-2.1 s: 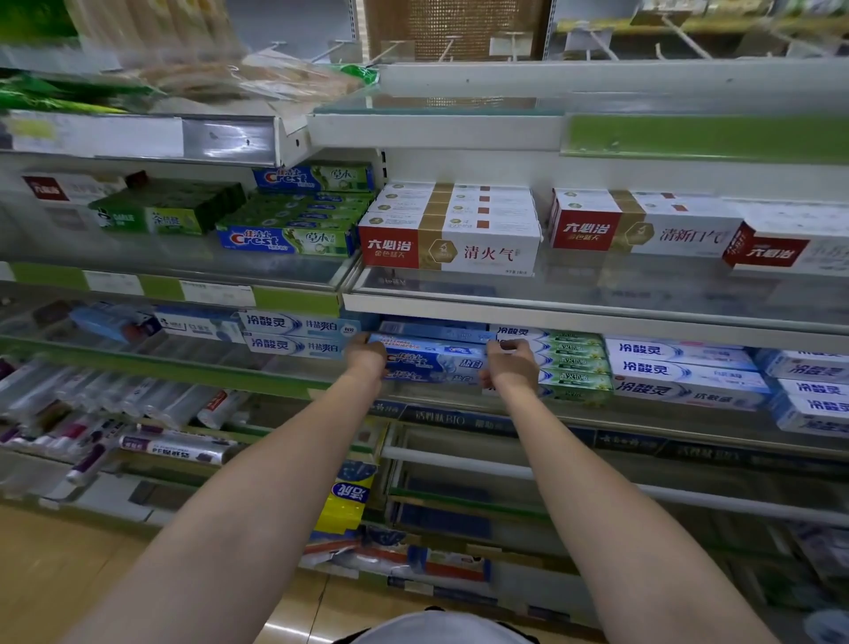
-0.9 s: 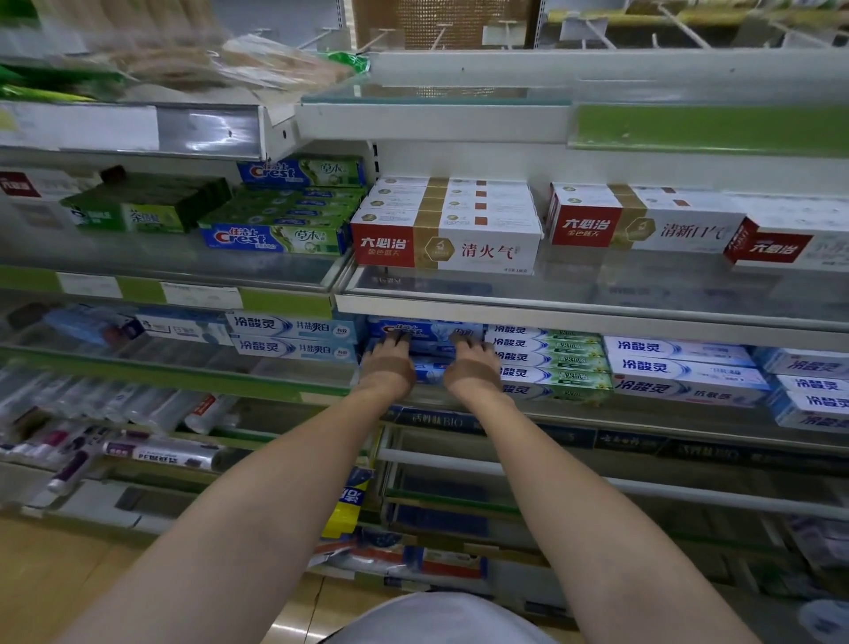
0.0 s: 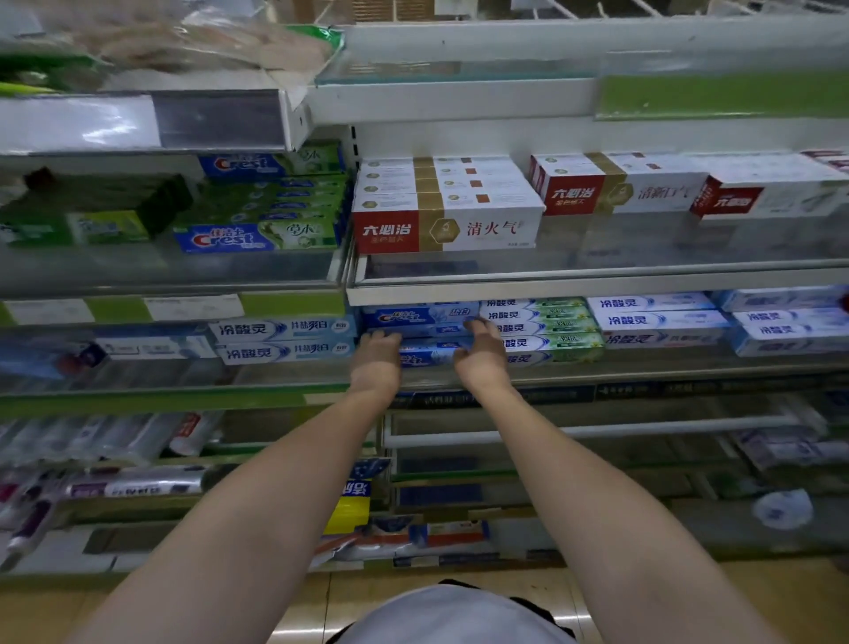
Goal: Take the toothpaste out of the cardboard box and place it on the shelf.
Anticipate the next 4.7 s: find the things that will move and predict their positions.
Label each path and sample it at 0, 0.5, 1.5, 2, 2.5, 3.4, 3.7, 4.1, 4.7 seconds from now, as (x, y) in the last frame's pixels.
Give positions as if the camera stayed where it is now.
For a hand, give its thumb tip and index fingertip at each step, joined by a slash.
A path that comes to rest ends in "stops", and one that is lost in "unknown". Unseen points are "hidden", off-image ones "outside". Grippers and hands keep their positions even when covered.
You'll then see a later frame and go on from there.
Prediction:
left hand: (384, 355)/(396, 337) (471, 379)/(471, 384) outside outside outside outside outside outside outside
right hand: (463, 350)/(466, 323) (505, 385)/(505, 377) outside outside outside outside outside outside outside

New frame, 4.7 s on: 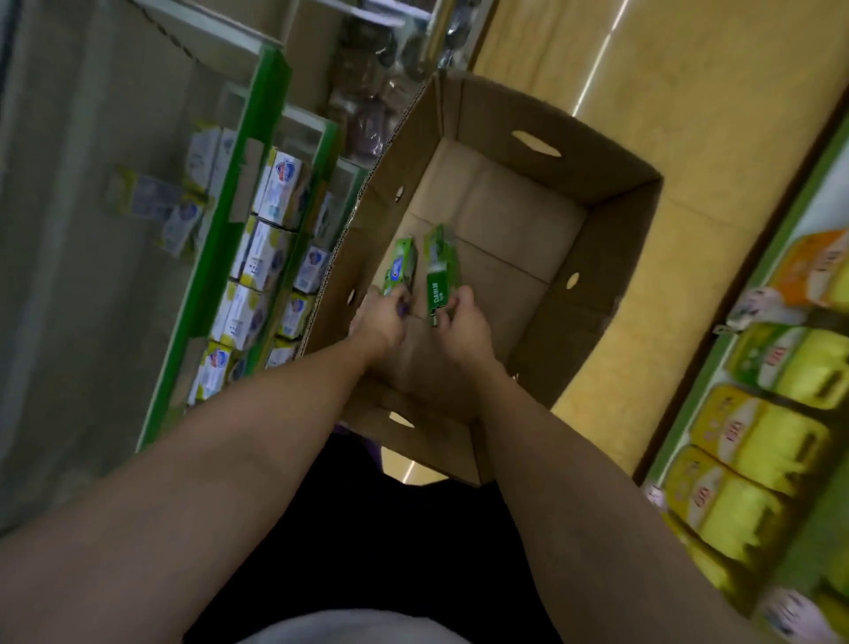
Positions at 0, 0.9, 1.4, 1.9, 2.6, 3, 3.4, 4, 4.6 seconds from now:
blue and green Crest toothpaste box: (399, 272) (260, 420) outside outside outside outside outside outside outside
green Darlie toothpaste box: (439, 272) (294, 371) (111, 638) outside outside outside outside outside outside
left hand: (401, 314)/(406, 300) (261, 458)/(261, 452) outside outside outside outside outside outside outside
right hand: (442, 313)/(451, 307) (312, 481)/(327, 436) outside outside outside outside outside outside outside

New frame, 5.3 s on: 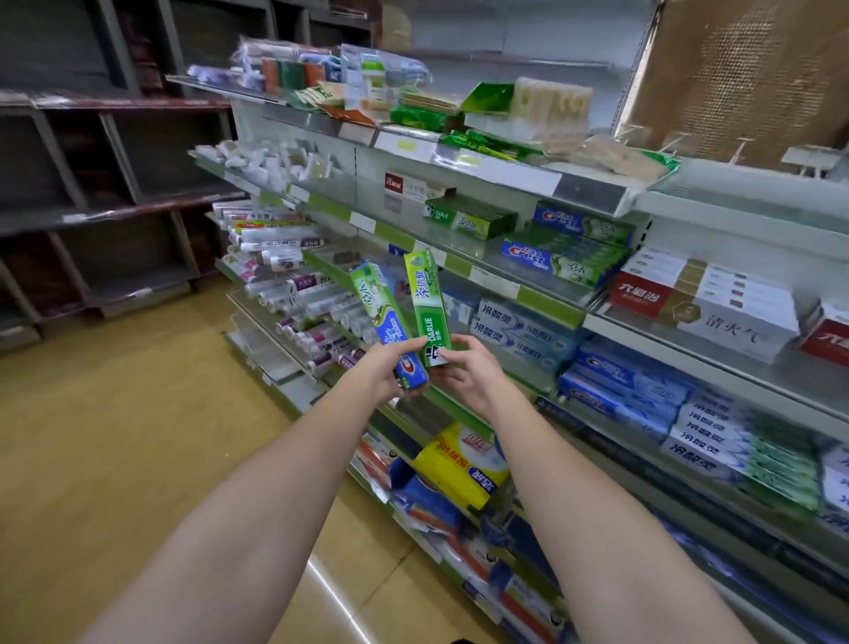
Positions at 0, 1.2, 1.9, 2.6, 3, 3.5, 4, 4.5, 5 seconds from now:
blue and green Crest toothpaste box: (389, 325) (360, 198) (380, 183) (374, 191) (368, 190) (388, 186) (400, 189) (402, 192) (402, 199)
green Darlie toothpaste box: (428, 307) (434, 218) (452, 219) (461, 227) (460, 226) (463, 230) (463, 232) (461, 231) (445, 223)
left hand: (434, 344)/(424, 348) (394, 219)/(379, 224) (404, 201)/(394, 205) (398, 201)/(389, 207) (398, 197)/(396, 200) (409, 190)/(409, 190) (416, 188)/(424, 190) (420, 192)/(424, 193) (395, 181)/(416, 206)
right hand: (436, 357)/(442, 341) (429, 225)/(431, 231) (476, 200)/(485, 214) (479, 219)/(488, 229) (473, 227)/(485, 231) (474, 235)/(486, 238) (470, 231)/(485, 229) (474, 233)/(478, 234) (460, 225)/(461, 228)

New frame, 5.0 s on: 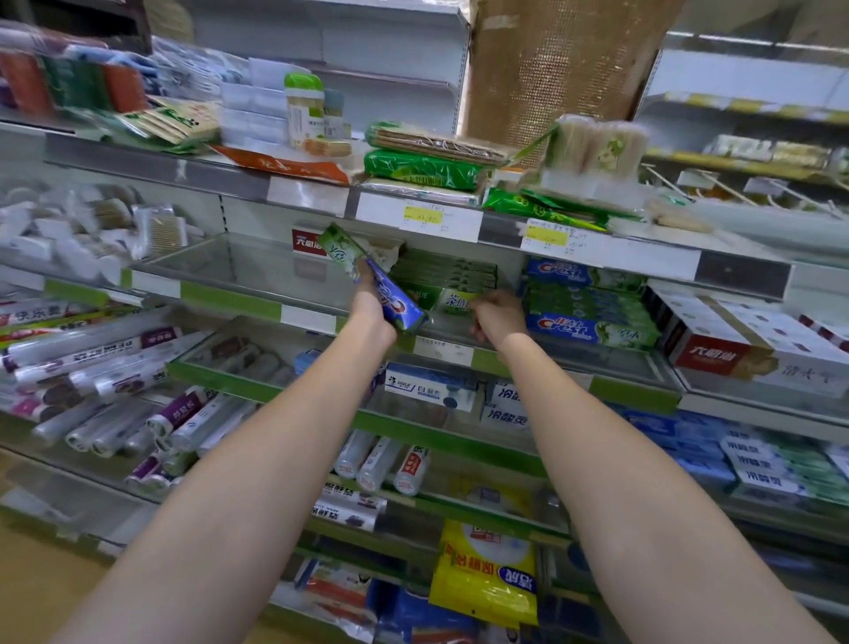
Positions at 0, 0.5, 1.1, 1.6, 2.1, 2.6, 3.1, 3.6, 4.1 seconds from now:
blue and green Crest toothpaste box: (373, 277) (544, 303) (705, 353) (721, 369) (715, 340) (723, 341) (737, 336) (712, 362) (696, 357)
left hand: (367, 257)/(389, 282) (492, 296)/(498, 293) (586, 317)/(540, 308) (589, 341)/(548, 315) (562, 308)/(527, 319) (581, 338)/(584, 334) (586, 324)/(580, 318) (554, 338)/(529, 317) (548, 326)/(537, 328)
right hand: (474, 304)/(474, 306) (521, 309)/(535, 316) (643, 346)/(668, 331) (666, 367)/(674, 350) (648, 327)/(646, 325) (610, 322)/(616, 322) (644, 334)/(649, 319) (660, 353)/(673, 332) (649, 368)/(663, 332)

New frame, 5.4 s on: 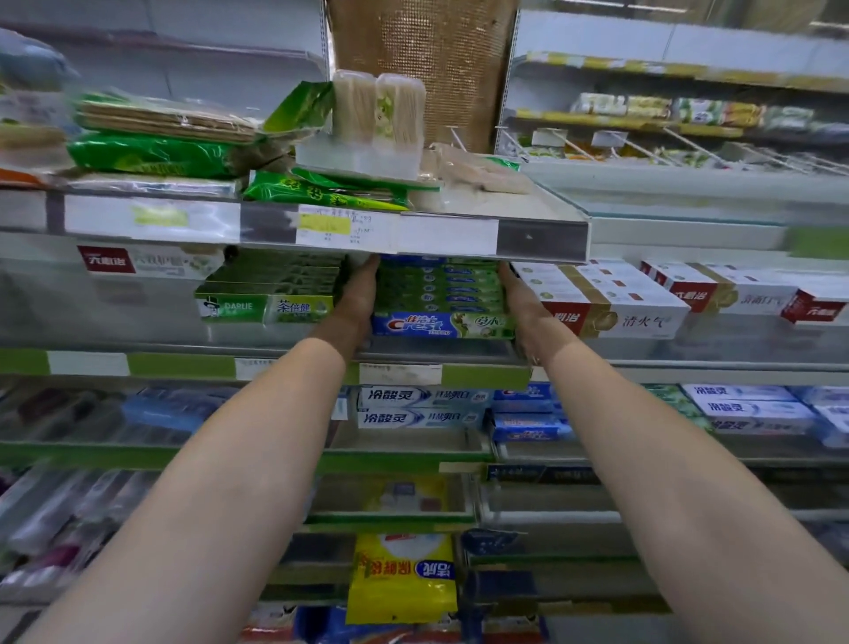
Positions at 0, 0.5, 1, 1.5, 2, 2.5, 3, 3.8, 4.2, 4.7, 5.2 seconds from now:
left hand: (386, 252)/(392, 269) (384, 250)/(393, 265) (388, 283)/(381, 260) (392, 280)/(382, 261) (377, 274)/(378, 282) (313, 277)/(321, 289) (222, 301)/(190, 292) (228, 274)/(220, 268) (229, 272)/(219, 265) (229, 269)/(220, 265) (215, 273)/(211, 278)
right hand: (501, 257)/(491, 280) (494, 264)/(476, 276) (474, 292)/(487, 274) (478, 290)/(493, 273) (487, 283)/(487, 284) (392, 281)/(382, 279) (307, 311)/(327, 283) (297, 273)/(333, 268) (299, 277)/(321, 270) stops

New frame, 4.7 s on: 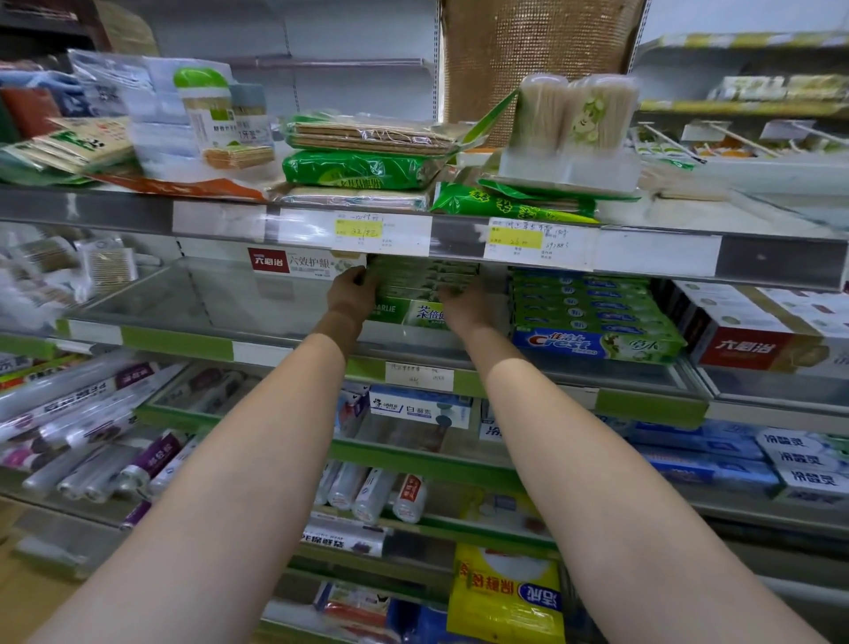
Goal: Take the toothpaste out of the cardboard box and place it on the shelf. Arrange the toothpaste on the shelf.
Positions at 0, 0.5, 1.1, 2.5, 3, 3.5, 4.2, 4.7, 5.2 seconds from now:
row of red, white and gold toothpaste boxes: (769, 328) (769, 328) (769, 328) (740, 316) (742, 318) (762, 319) (776, 323) stops
left hand: (374, 274)/(363, 269) (364, 278)/(358, 282) (410, 297)/(422, 304) (781, 350)/(685, 315) (770, 348)/(701, 309) (772, 347)/(708, 322) outside outside outside
right hand: (445, 286)/(462, 281) (441, 285)/(459, 282) (477, 300)/(470, 309) outside outside outside outside outside outside

